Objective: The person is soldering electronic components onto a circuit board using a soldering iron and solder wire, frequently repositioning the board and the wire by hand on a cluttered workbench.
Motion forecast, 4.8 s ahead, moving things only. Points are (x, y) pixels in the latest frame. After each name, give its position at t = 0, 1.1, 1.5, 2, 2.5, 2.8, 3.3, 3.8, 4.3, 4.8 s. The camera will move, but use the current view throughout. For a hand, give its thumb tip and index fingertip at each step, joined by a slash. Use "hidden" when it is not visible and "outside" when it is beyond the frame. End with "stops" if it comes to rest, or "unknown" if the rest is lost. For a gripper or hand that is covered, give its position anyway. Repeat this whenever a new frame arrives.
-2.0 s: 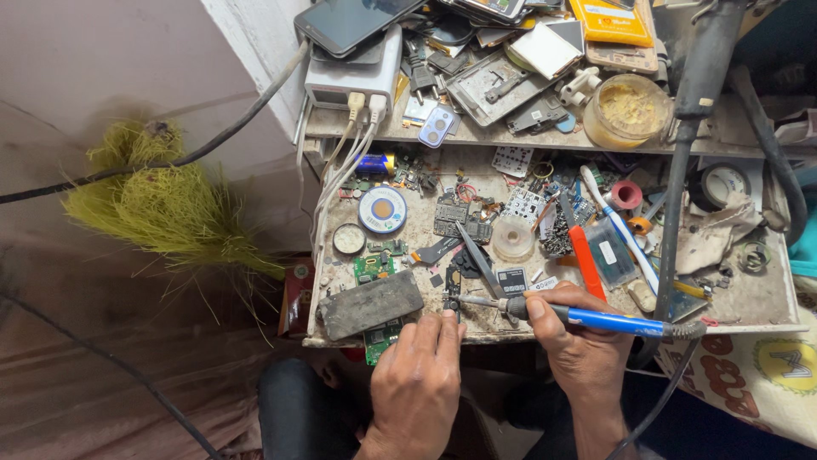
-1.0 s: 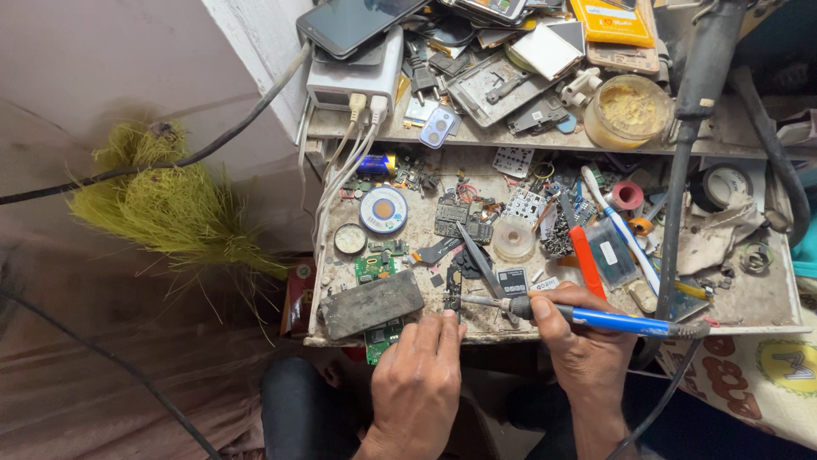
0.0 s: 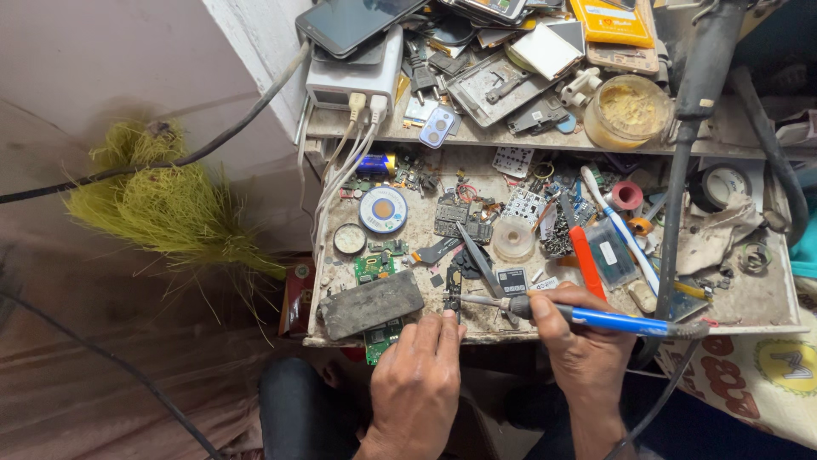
blue soldering iron: (583, 316) (580, 316) (581, 316) (586, 315) (596, 319) (593, 353) (503, 269) (493, 268) stops
left hand: (463, 334)/(447, 309) (462, 332)/(447, 309) (462, 333)/(447, 310) (462, 332)/(447, 309) (463, 332)/(447, 310) (451, 342)/(437, 325) (445, 416)/(437, 410) (434, 418)/(428, 411) (427, 414)/(419, 408) (425, 414)/(417, 406)
right hand: (538, 302)/(538, 295) (536, 301)/(536, 295) (536, 301)/(537, 294) (543, 301)/(545, 296) (566, 304)/(568, 293) (555, 329)/(568, 308) (458, 247)/(467, 227) (446, 245)/(459, 223) stops

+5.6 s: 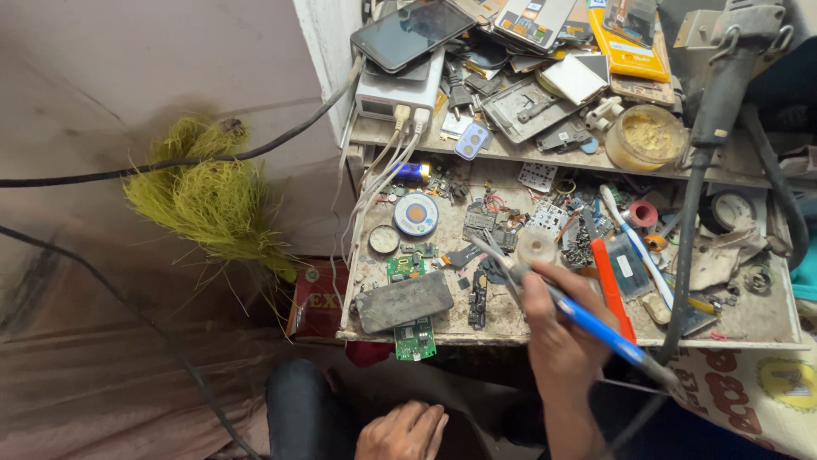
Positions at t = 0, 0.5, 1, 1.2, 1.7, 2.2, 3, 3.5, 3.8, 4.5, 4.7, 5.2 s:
blue soldering iron: (569, 309) (574, 431) (633, 422) (623, 378) (613, 373) (612, 373) (602, 349) (594, 343) stops
left hand: (441, 419)/(437, 411) (470, 405)/(461, 396) (479, 388)/(472, 374) (480, 374)/(475, 351) (478, 363)/(473, 333) (475, 364)/(470, 332) (492, 358)/(467, 320) stops
right hand: (530, 283)/(539, 265) (547, 402)/(557, 378) (598, 390)/(593, 382) (588, 353)/(582, 349) (573, 347)/(570, 342) (572, 345)/(569, 341) (563, 324)/(562, 322) (553, 320)/(552, 311) stops

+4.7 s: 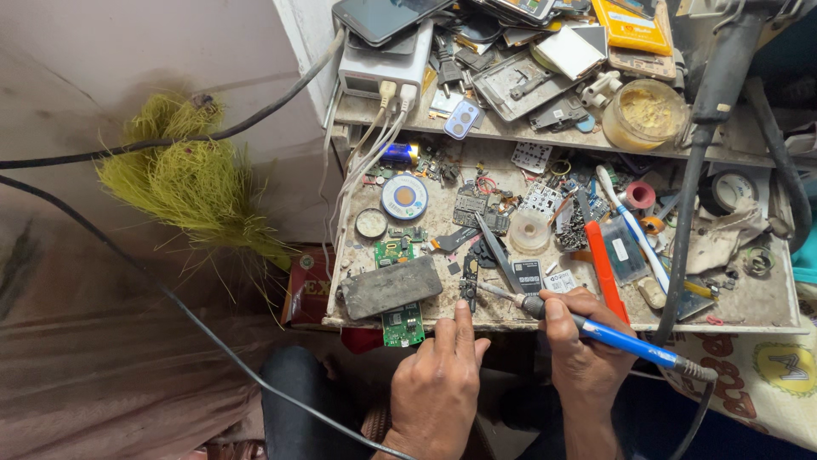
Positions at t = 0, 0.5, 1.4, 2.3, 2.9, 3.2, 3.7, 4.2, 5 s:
blue soldering iron: (590, 330) (588, 328) (586, 420) (621, 373) (591, 329) (589, 327) (588, 327) (593, 329) (596, 323)
left hand: (485, 349)/(459, 302) (484, 349)/(459, 302) (480, 347)/(462, 302) (474, 346)/(461, 303) (471, 346)/(459, 304) (469, 345)/(460, 304) (467, 343)/(459, 304) (460, 344)/(459, 303) (470, 349)/(459, 303)
right hand: (548, 305)/(547, 294) (545, 302)/(545, 294) (570, 403)/(578, 376) (585, 348)/(586, 338) (547, 305)/(549, 298) (544, 304)/(547, 297) (546, 304)/(547, 298) (550, 304)/(553, 300) (547, 301)/(547, 292)

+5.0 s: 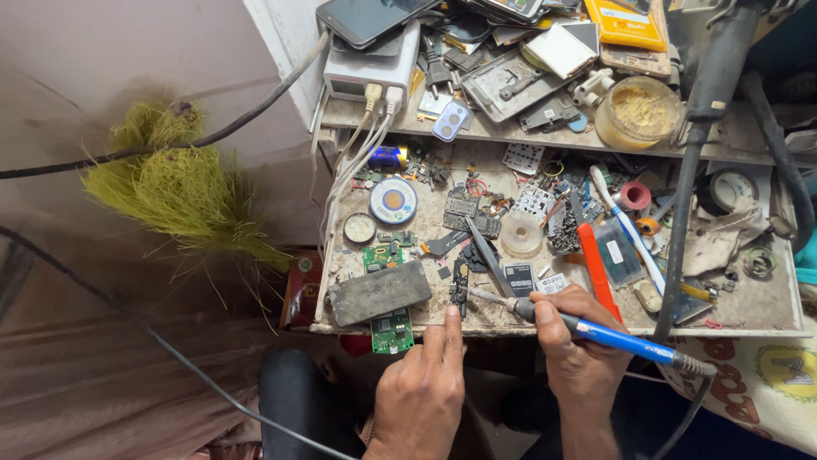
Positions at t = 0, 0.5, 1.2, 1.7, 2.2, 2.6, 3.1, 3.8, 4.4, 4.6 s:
blue soldering iron: (587, 330) (591, 313) stops

